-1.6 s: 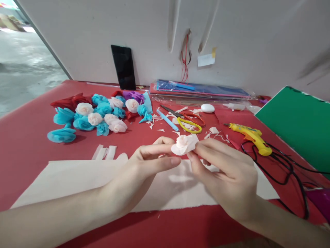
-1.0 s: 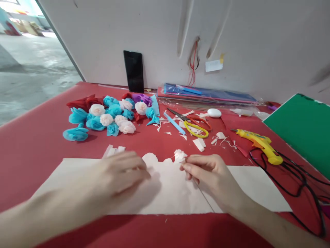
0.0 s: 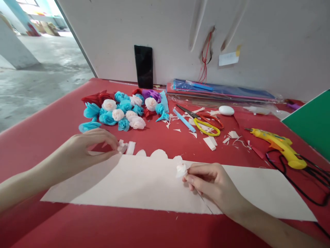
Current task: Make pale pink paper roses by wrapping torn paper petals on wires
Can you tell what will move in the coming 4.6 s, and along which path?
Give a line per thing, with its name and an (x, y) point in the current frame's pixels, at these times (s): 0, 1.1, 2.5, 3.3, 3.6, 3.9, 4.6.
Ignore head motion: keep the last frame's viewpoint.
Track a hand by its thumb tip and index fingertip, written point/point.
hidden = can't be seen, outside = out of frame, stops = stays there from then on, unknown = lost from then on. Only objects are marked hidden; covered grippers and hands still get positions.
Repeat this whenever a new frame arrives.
pale pink paper rose on wire stem: (181, 170) (182, 170) (195, 152) (229, 146) (231, 149) (246, 148) (251, 151)
narrow pale pink paper strip: hidden hidden (122, 147) (206, 161) (214, 164) (228, 168) hidden
left hand: (116, 148)/(115, 151) (116, 148)/(114, 152) (124, 145)/(121, 137) (234, 150)/(223, 158) (241, 153)/(238, 165) (263, 147)/(239, 156) (275, 161)/(260, 169)
right hand: (186, 179)/(187, 192) (185, 178)/(190, 193) (194, 161)/(192, 172) (226, 158)/(234, 186) (230, 161)/(242, 197) (234, 160)/(243, 182) (246, 164)/(252, 181)

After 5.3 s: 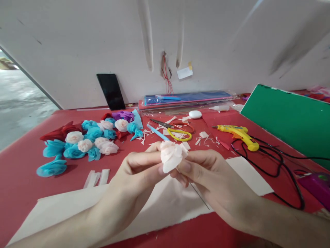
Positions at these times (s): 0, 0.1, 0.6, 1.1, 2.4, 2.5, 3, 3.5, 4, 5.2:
pale pink paper rose on wire stem: (171, 156) (171, 156) (168, 147) (172, 153) (173, 150) (172, 148) (174, 152) (176, 148) (176, 145) (174, 150)
left hand: (177, 161)/(181, 184) (178, 163)/(182, 184) (173, 153)/(175, 170) (177, 158)/(182, 179) (172, 155)/(177, 163) (172, 155)/(176, 163) (175, 158)/(180, 155) (174, 155)/(185, 157) (173, 156)/(179, 159) (178, 156)/(181, 152)
right hand: (170, 159)/(186, 195) (171, 159)/(188, 193) (165, 168)/(171, 184) (171, 167)/(168, 190) (179, 160)/(178, 166) (180, 159)/(176, 167) (172, 156)/(176, 164) (168, 164)/(174, 169) (169, 165)/(176, 159) (172, 159)/(176, 157)

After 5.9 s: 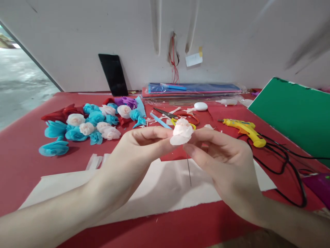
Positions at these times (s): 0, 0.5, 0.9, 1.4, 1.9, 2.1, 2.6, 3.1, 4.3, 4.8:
pale pink paper rose on wire stem: (182, 132) (185, 130) (191, 124) (187, 130) (184, 135) (184, 137) (186, 136) (188, 137) (192, 140) (192, 139)
narrow pale pink paper strip: hidden (164, 146) (175, 142) (172, 144) (165, 147) (164, 148) (164, 144) (161, 142) (164, 145) (163, 140)
left hand: (184, 142)/(182, 149) (175, 133)/(183, 138) (168, 142)/(195, 138) (188, 144)/(188, 148) (184, 151)/(183, 153) (187, 147)/(182, 157) (180, 141)/(180, 156) (185, 139)/(179, 159) (185, 145)/(187, 159) (186, 140)/(187, 160)
right hand: (180, 147)/(181, 142) (182, 136)/(185, 138) (182, 137)/(193, 147) (183, 139)/(185, 147) (180, 142)/(183, 148) (177, 149)/(184, 150) (180, 145)/(180, 148) (180, 146)/(182, 144) (179, 153)/(185, 151) (182, 148)/(189, 153)

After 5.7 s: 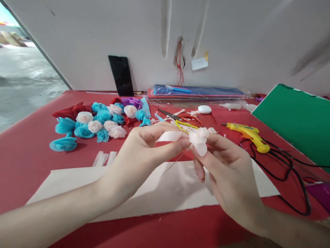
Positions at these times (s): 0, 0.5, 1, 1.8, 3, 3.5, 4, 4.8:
narrow pale pink paper strip: (172, 136) (174, 140) (175, 136) (174, 138) (175, 130) (178, 129) (175, 126) (181, 133)
left hand: (189, 137)/(193, 150) (190, 140)/(194, 152) (195, 138)/(216, 146) (190, 142)/(199, 147) (190, 143)/(192, 154) (191, 140)/(190, 149) (188, 138)/(189, 143) (190, 138)/(197, 144)
right hand: (190, 145)/(193, 145) (187, 146)/(195, 151) (186, 149)/(197, 142) (189, 142)/(195, 150) (189, 143)/(201, 156) (190, 142)/(203, 123) (184, 138)/(189, 137) (183, 141)/(185, 147)

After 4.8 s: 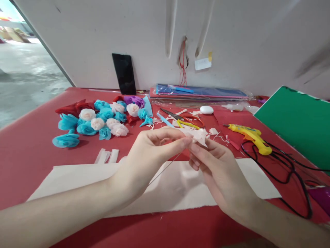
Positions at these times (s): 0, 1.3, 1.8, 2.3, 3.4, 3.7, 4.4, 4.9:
pale pink paper rose on wire stem: (200, 137) (207, 141) (208, 138) (212, 132) (210, 127) (209, 127) (208, 128) (212, 123)
narrow pale pink paper strip: (185, 132) (210, 155) (210, 149) (218, 142) (187, 131) (186, 131) (185, 132) (190, 130)
left hand: (194, 137)/(202, 144) (198, 152)/(197, 149) (188, 143)/(202, 144) (190, 149)/(210, 140) (201, 158)/(212, 154) (200, 155)/(210, 153) (202, 152)/(200, 161) (192, 140)/(176, 132)
right hand: (187, 141)/(189, 147) (188, 152)/(199, 159) (193, 143)/(200, 156) (198, 137)/(202, 156) (199, 134)/(203, 152) (199, 132)/(201, 152) (199, 135)/(196, 149) (203, 131)/(203, 142)

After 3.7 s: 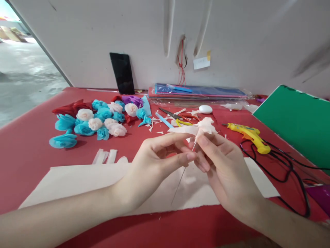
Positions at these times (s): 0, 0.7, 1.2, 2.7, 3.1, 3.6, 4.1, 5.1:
pale pink paper rose on wire stem: (206, 127) (205, 128) (210, 122) (215, 142) (215, 146) (210, 141) (212, 136) (213, 134)
narrow pale pink paper strip: (183, 130) (182, 131) (187, 129) (181, 139) (185, 131) (195, 153) (220, 166) (185, 136)
left hand: (197, 154)/(208, 152) (199, 152)/(198, 161) (189, 139)/(173, 131) (205, 155)/(205, 153) (203, 148)/(204, 164) (195, 149)/(202, 164) (187, 152)/(200, 157) (194, 151)/(208, 156)
right hand: (196, 132)/(198, 152) (196, 134)/(194, 148) (200, 130)/(200, 141) (198, 148)/(196, 161) (197, 152)/(194, 168) (195, 147)/(191, 162) (202, 148)/(201, 156) (198, 145)/(199, 152)

